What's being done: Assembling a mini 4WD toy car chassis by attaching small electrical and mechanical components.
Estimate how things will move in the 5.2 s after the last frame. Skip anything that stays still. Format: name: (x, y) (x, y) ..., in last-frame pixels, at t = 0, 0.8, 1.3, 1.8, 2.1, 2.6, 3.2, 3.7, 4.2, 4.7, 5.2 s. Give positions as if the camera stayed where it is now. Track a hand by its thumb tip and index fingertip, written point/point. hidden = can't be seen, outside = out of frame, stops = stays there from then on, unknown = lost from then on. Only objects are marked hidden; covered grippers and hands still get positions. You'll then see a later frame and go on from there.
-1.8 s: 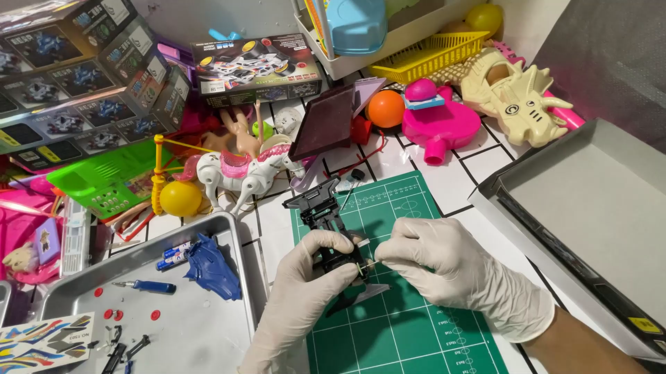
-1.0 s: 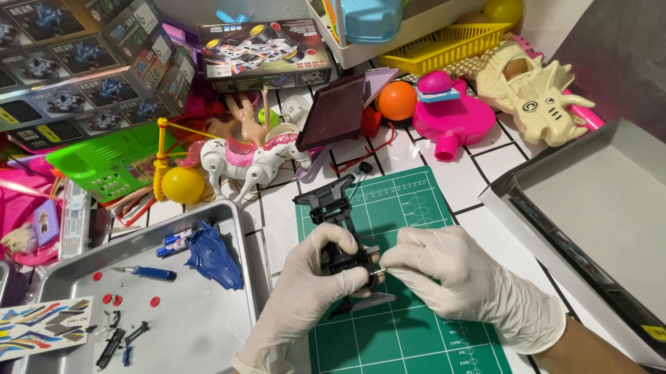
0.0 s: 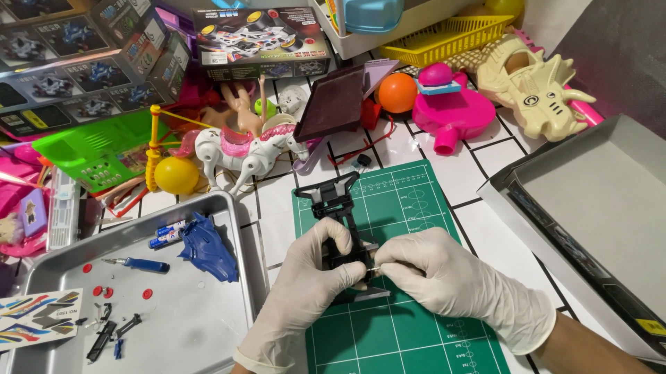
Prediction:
black toy car chassis: (339, 235) (340, 237) (341, 231) (339, 231) (340, 233) (337, 233) (339, 234) (333, 230) (337, 226) (325, 230) (325, 229)
metal axle with black wheel: (375, 269) (375, 271) (386, 259) (380, 263) (378, 268) (372, 269) (376, 260) (383, 256) (386, 256) (396, 241) (393, 242)
left hand: (367, 267)/(343, 256) (365, 270)/(342, 256) (357, 263)/(365, 235) (373, 272)/(370, 263) (371, 273)/(363, 271) (367, 274)/(367, 259) (362, 253)/(368, 239) (349, 252)/(364, 216) (368, 263)/(372, 226) (356, 252)/(358, 220) (356, 253)/(360, 231)
right hand: (378, 269)/(379, 275) (389, 263)/(387, 274) (393, 254)/(385, 257) (389, 262)/(381, 261) (384, 267)/(377, 268) (383, 261)/(374, 266) (381, 259)/(377, 259) (386, 257)/(385, 255) (384, 263)/(378, 252) (410, 258)/(395, 225) (409, 258)/(400, 227)

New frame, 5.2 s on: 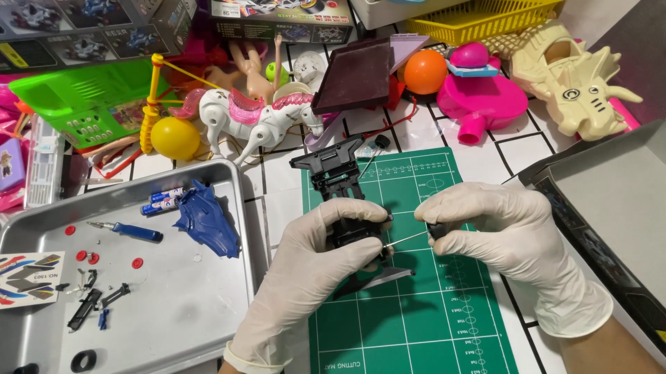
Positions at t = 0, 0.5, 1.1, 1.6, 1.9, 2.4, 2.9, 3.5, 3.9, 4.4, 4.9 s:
black toy car chassis: (348, 213) (353, 214) (355, 214) (357, 213) (358, 213) (354, 212) (362, 208) (397, 196) (438, 150) (423, 161) (407, 173)
metal axle with black wheel: (419, 234) (414, 245) (409, 251) (409, 253) (403, 256) (398, 254) (393, 239) (411, 234) (438, 191) (427, 201) (415, 214)
small black wheel: hidden hidden hidden hidden hidden hidden hidden hidden (326, 214) (338, 213) (370, 216)
left hand: (381, 243)/(385, 219) (385, 247)/(380, 225) (387, 251)/(383, 228) (390, 252)/(384, 230) (392, 252)/(385, 232) (389, 250)/(380, 228) (353, 222)/(331, 160) (334, 198)/(320, 174) (333, 223)/(324, 198) (344, 220)/(337, 205) (365, 227)/(365, 198)
right hand: (435, 252)/(431, 218) (420, 265)/(419, 235) (412, 269)/(410, 244) (413, 270)/(406, 241) (405, 274)/(400, 241) (398, 267)/(396, 238) (405, 248)/(399, 222) (415, 222)/(404, 176) (448, 179)/(448, 142) (435, 190)/(431, 153) (422, 204)/(415, 168)

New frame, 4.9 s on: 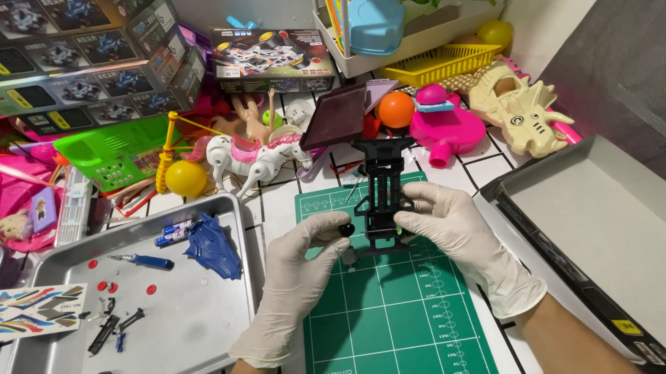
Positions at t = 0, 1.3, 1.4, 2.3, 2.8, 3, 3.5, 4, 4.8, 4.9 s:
metal axle with black wheel: (392, 230) (388, 236) (388, 236) (388, 240) (388, 239) (388, 239) (388, 238) (388, 242) (395, 243) (395, 245)
small black wheel: (347, 230) (352, 240) (352, 241) (353, 241) (353, 242) (353, 242) (353, 243) (356, 248) (353, 249) (351, 250)
left hand: (348, 243)/(345, 217) (360, 255)/(353, 229) (361, 256)/(354, 229) (358, 256)/(350, 232) (360, 257)/(353, 235) (360, 257)/(353, 234) (362, 260)/(352, 230) (356, 253)/(355, 240) (348, 247)/(353, 244) (345, 248)/(352, 243)
right hand: (397, 220)/(390, 190) (395, 225)/(387, 197) (396, 225)/(391, 197) (395, 232)/(392, 200) (395, 230)/(392, 199) (395, 230)/(390, 199) (395, 230)/(391, 198) (398, 232)/(394, 199) (417, 237)/(392, 197) (422, 242)/(383, 214)

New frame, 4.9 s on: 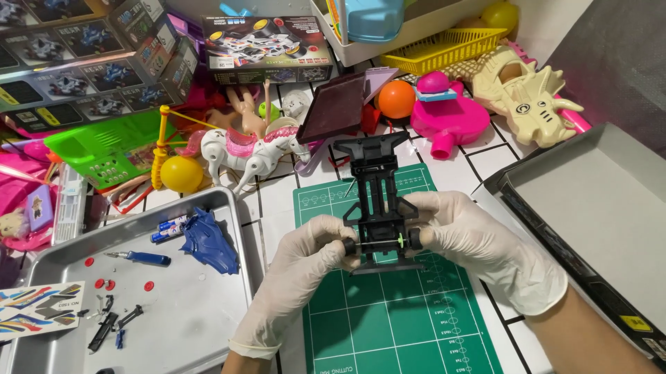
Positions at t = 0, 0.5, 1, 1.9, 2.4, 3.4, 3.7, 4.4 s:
black toy car chassis: (378, 202) (388, 215) (391, 219) (387, 225) (387, 227) (388, 230) (388, 232) (392, 214)
metal axle with black wheel: (395, 241) (400, 252) (404, 261) (402, 265) (401, 267) (402, 271) (402, 271) (395, 254)
small black wheel: (350, 246) (350, 251) (353, 262) (356, 271) (358, 270) (362, 276) (362, 275) (359, 251)
left hand: (343, 245)/(350, 239) (345, 245)/(353, 241) (349, 260)/(358, 250) (361, 265)/(361, 261) (365, 266)/(361, 262) (370, 271)/(360, 269) (369, 270)/(354, 271) (354, 252)/(359, 241)
right hand: (423, 238)/(382, 209) (418, 258)/(399, 257) (441, 269)/(425, 261) (438, 266)/(412, 269) (436, 269)/(404, 269) (433, 272)/(425, 277) (430, 271)/(417, 276) (412, 267)/(418, 268)

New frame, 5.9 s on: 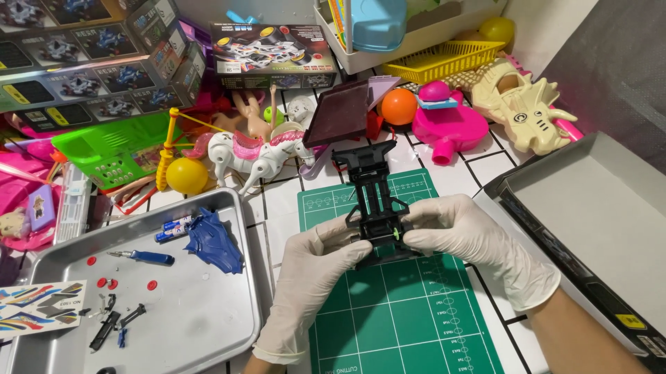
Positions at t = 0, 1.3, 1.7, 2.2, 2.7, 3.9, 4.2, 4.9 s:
metal axle with black wheel: (390, 237) (387, 233) (388, 232) (384, 224) (384, 225) (387, 230) stops
small black wheel: (360, 243) hidden hidden (351, 229) stops
left hand: (371, 247)/(363, 210) (361, 237)/(361, 226) (365, 238)/(360, 222) (356, 227)/(351, 212) (348, 225)/(352, 208) (351, 224)/(356, 210) (359, 232)/(360, 211) (353, 228)/(356, 218)
right hand: (406, 240)/(395, 227) (398, 233)/(397, 224) (396, 235)/(397, 222) (400, 218)/(389, 212) (405, 227)/(394, 214) stops

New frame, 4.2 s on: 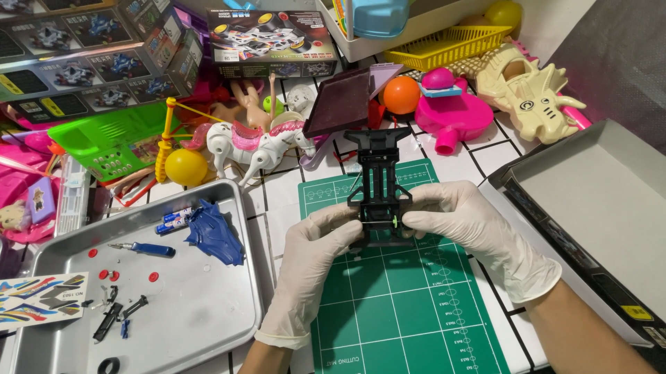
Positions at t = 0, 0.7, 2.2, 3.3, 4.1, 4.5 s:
left hand: (360, 224)/(362, 203) (355, 221)/(357, 211) (368, 225)/(360, 209) (371, 224)/(361, 207) (384, 236)/(364, 206) (373, 235)/(361, 206)
right hand: (405, 220)/(392, 204) (405, 223)/(392, 207) (393, 229)/(395, 213) (392, 219)/(391, 210) (396, 220)/(392, 209) (399, 218)/(394, 211)

